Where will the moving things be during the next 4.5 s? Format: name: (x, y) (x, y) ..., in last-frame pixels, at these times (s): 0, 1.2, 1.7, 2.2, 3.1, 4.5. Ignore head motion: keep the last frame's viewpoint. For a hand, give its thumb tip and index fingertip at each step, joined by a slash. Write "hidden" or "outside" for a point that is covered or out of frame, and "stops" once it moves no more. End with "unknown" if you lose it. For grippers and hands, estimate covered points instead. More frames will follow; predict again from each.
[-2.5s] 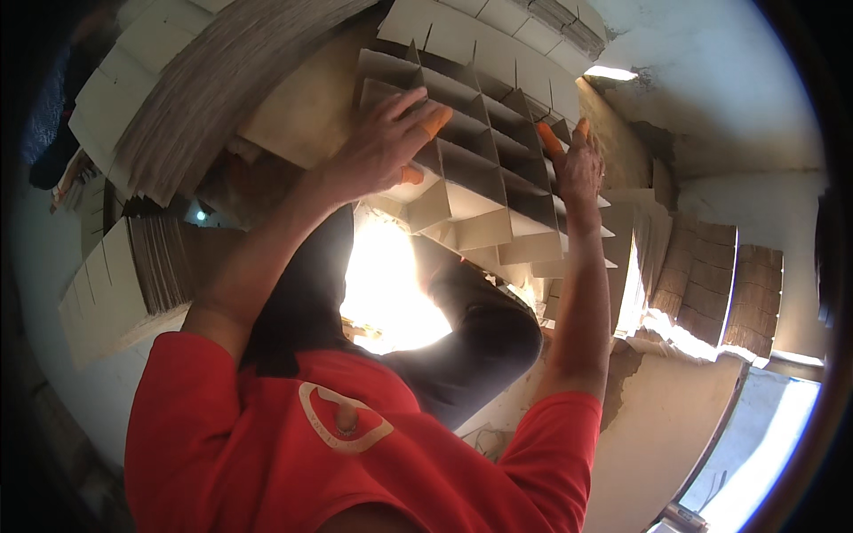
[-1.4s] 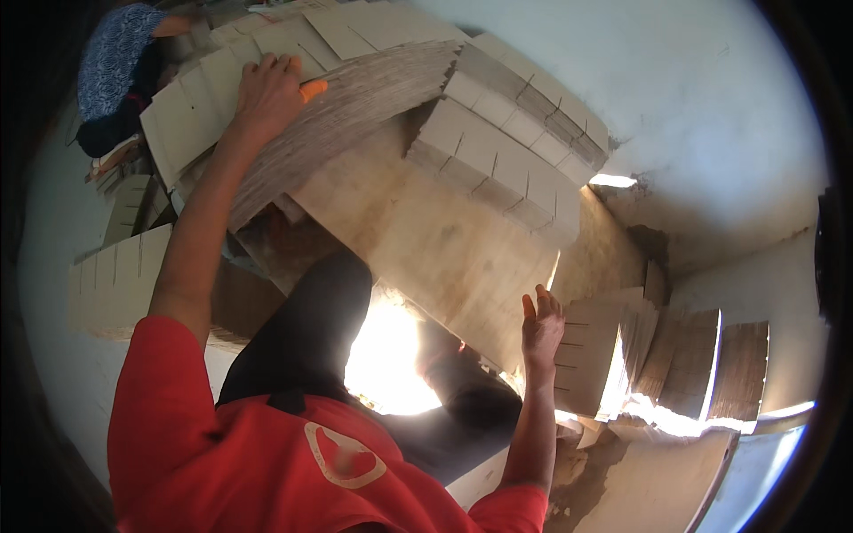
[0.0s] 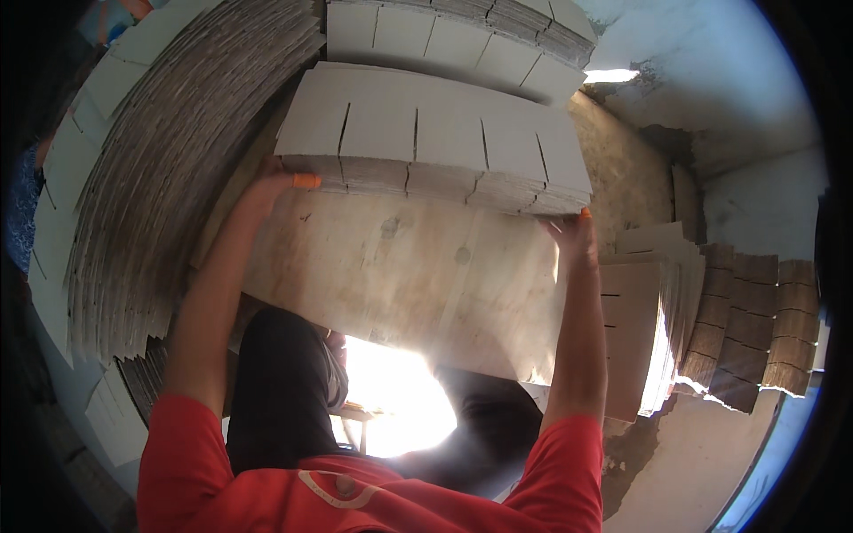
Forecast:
stack of slotted cardboard strips: (433, 140) (449, 95) stops
thick stack of slotted cardboard strips: (117, 413) (117, 413) (117, 413) (117, 413) (127, 428) hidden
left hand: (314, 181)/(309, 161) (367, 137)/(362, 117) (383, 322)/(376, 264) (132, 484)/(113, 471) (142, 451)/(151, 434) (170, 493)/(135, 463)
right hand: (581, 201)/(564, 191) (557, 230)/(541, 220) (436, 332)/(435, 316) (242, 418)/(241, 382) (132, 374)/(137, 359) unknown

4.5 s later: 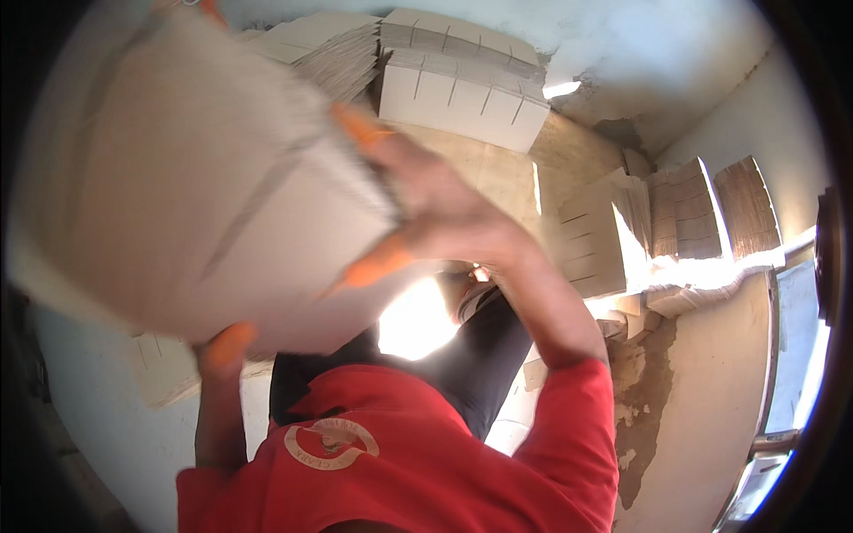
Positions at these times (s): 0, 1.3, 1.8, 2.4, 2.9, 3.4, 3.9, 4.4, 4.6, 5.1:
thick stack of slotted cardboard strips: (200, 187) (502, 117) stops
short slotted cardboard strip: hidden (593, 249) (593, 249) (604, 235) (628, 190) (593, 162) (573, 168) (569, 175) (579, 164) (578, 148)
long slotted cardboard strip: hidden hidden hidden (474, 140) (474, 147) (471, 165) (477, 176) (487, 191) (499, 200) (495, 200)
left hand: (234, 339)/(209, 298) (449, 162)/(445, 158) (451, 181)/(449, 171) (499, 125)/(505, 114) (500, 137)/(503, 136) (508, 173)/(508, 175) (523, 194)/(522, 196) (527, 220)/(528, 212) (526, 162)/(529, 142) (505, 129)/(512, 125)
right hand: (364, 283)/(345, 113) (580, 221)/(590, 206) (613, 279)/(636, 272) (626, 264)/(632, 279) (645, 238)/(647, 237) (599, 203)/(623, 188) (579, 210)/(597, 190) (571, 214)/(576, 209) (576, 213)/(588, 202) (571, 203)/(593, 186)

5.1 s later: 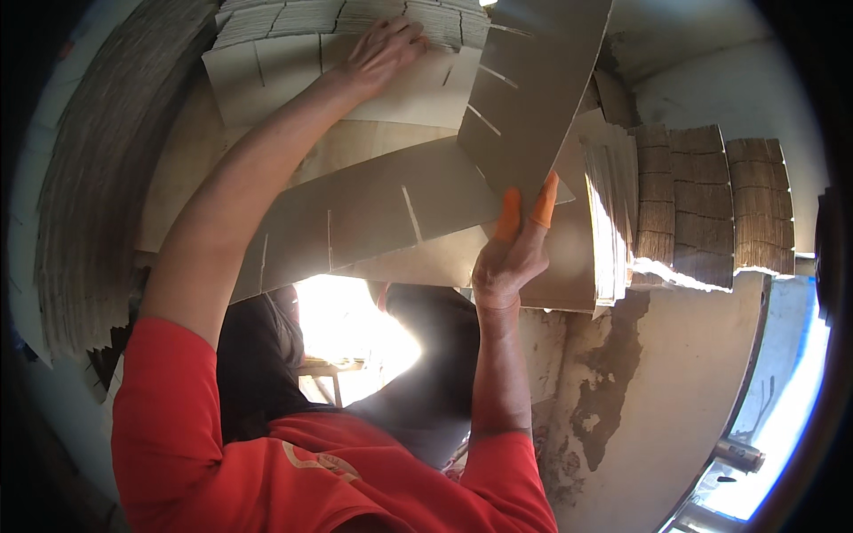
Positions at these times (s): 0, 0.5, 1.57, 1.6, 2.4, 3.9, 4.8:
short slotted cardboard strip: (530, 100) (531, 112) (502, 127) (508, 126) (509, 110) (521, 133) (494, 159)
long slotted cardboard strip: (373, 213) (369, 238) (374, 239) (374, 237) (374, 255) (374, 289) (371, 259)
long slotted cardboard strip: (340, 80) (329, 108) (374, 173) (375, 174) (366, 208) (365, 244) (370, 221)
long slotted cardboard strip: hidden hidden hidden hidden (332, 79) (325, 107) (371, 121)
left hand: (403, 57)/(415, 50) (404, 101)/(416, 102) (453, 187)/(450, 171) (457, 186)/(449, 160) (406, 54)/(422, 45) (397, 94)/(411, 91) (433, 123)/(435, 125)
right hand: (512, 200)/(556, 176) (518, 214)/(562, 183) (490, 218)/(527, 181) (492, 219)/(530, 184) (493, 224)/(536, 198) (499, 244)/(548, 218) (484, 236)/(515, 196)

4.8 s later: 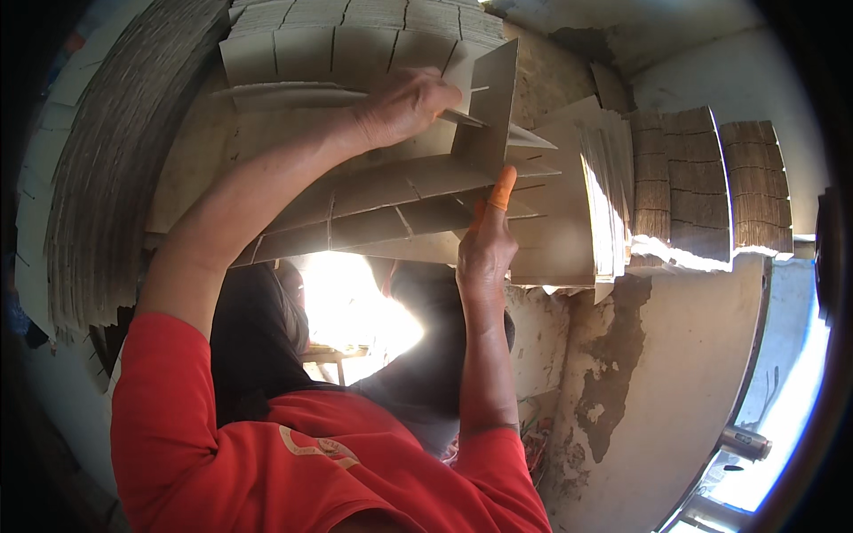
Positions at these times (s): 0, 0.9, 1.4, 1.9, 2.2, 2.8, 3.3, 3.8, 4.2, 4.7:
short slotted cardboard strip: (488, 133) (489, 116) (480, 118) (487, 114) (486, 115) (471, 127) (462, 153) (469, 248) stops
long slotted cardboard strip: (373, 227) (381, 229) (372, 227) (376, 243) (374, 243) (362, 233) (372, 222) (355, 226) (355, 223) (359, 211)
long slotted cardboard strip: (373, 189) (376, 194) (368, 193) (369, 207) (368, 206) (361, 203) (366, 188) (345, 165) stops
long slotted cardboard strip: (373, 101) (377, 112) (368, 129) (367, 133) (365, 135) (359, 143) (362, 143) (332, 128) stops
long slotted cardboard strip: hidden (349, 65) (345, 68) (347, 80) (346, 83) (351, 89) (355, 105) (320, 90) stops
short slotted cardboard strip: hidden hidden hidden hidden hidden hidden hidden (547, 210) (547, 201) (588, 177)
left hand: (431, 104)/(433, 106) (410, 39)/(417, 33) (407, 39)/(411, 37) (392, 57)/(396, 55) (392, 65)/(400, 65) (401, 78)/(404, 74) (396, 101)/(401, 86) (300, 124)/(304, 87) (298, 219)/(296, 187) (289, 199)/(284, 189)
right hand: (482, 210)/(510, 170) (489, 210)/(521, 179) (486, 212)/(514, 177) (488, 219)/(518, 184) (488, 221)/(515, 182) (482, 215)/(506, 173) (491, 212)/(491, 161) (586, 220)/(597, 213) (567, 233)/(588, 224) (618, 222)/(629, 226)

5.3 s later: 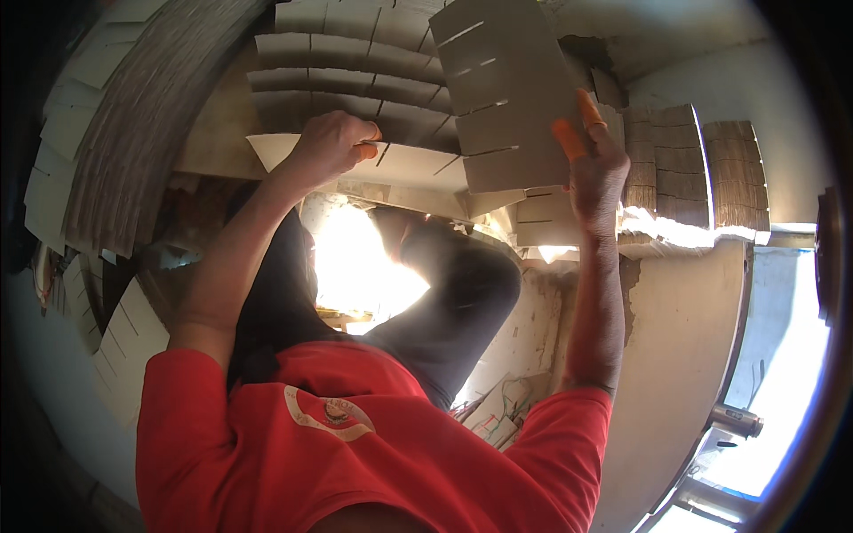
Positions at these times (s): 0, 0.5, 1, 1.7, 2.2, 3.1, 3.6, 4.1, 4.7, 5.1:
long slotted cardboard strip: (393, 167) (393, 164) (392, 161) (388, 157) (388, 157) (402, 162) (398, 160) (367, 160) stops
short slotted cardboard strip: (507, 96) (494, 92) (493, 88) (454, 100) (455, 96) (447, 184) stops
short slotted cardboard strip: hidden hidden hidden hidden hidden (556, 178) (634, 104) (431, 76) (413, 74) (394, 87)
left hand: (373, 151)/(372, 138) (373, 148)/(374, 138) (375, 146)/(375, 136) (377, 146)/(379, 136) (379, 146)/(378, 139) (341, 143)/(345, 115) (333, 143)/(334, 124) (342, 146)/(339, 135) (347, 143)/(346, 132) (349, 139)/(349, 131)
right hand: (559, 128)/(571, 111) (540, 127)/(551, 110) (543, 122)/(556, 92) (482, 136)/(492, 92) (483, 134)/(491, 88) (573, 205)/(593, 197) (636, 156)/(654, 156) (490, 85)/(501, 41) (464, 78)/(464, 44) (417, 90)/(419, 63)

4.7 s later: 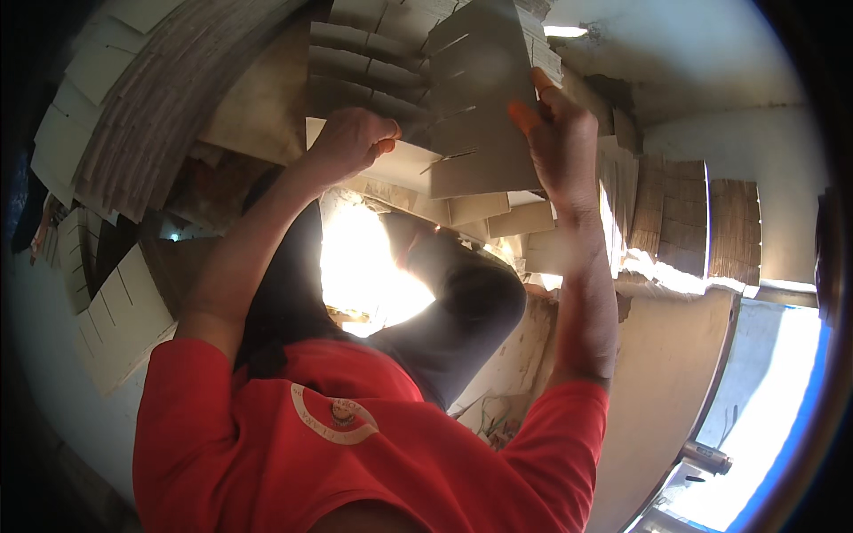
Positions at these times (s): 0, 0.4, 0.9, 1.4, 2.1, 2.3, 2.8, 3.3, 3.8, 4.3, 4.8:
long slotted cardboard strip: (407, 167) (405, 163) (413, 163) (428, 168) (402, 162) (389, 158) (380, 162) (375, 159) (369, 157) (403, 165) (400, 165)
short slotted cardboard strip: (482, 100) (454, 104) (437, 135) (427, 188) stops
short slotted cardboard strip: hidden hidden hidden (567, 209) (553, 109) (467, 85) (439, 69) (421, 68) (408, 69) (384, 75) (376, 91)
left hand: (390, 147)/(391, 136) (392, 144)/(394, 136) (391, 141)/(394, 129) (351, 138)/(361, 105) (345, 132)/(347, 118) (349, 132)/(353, 120) (354, 129)/(357, 119) (355, 127)/(359, 117) stops
right hand: (522, 112)/(527, 80) (470, 111)/(476, 86) (453, 123)/(458, 119) (580, 243)/(600, 241) (600, 156)/(627, 134) (520, 117)/(547, 79) (484, 83)/(511, 46) (458, 80)/(474, 40) (453, 78)/(457, 48) (400, 105)/(407, 72) (394, 124)/(392, 93)

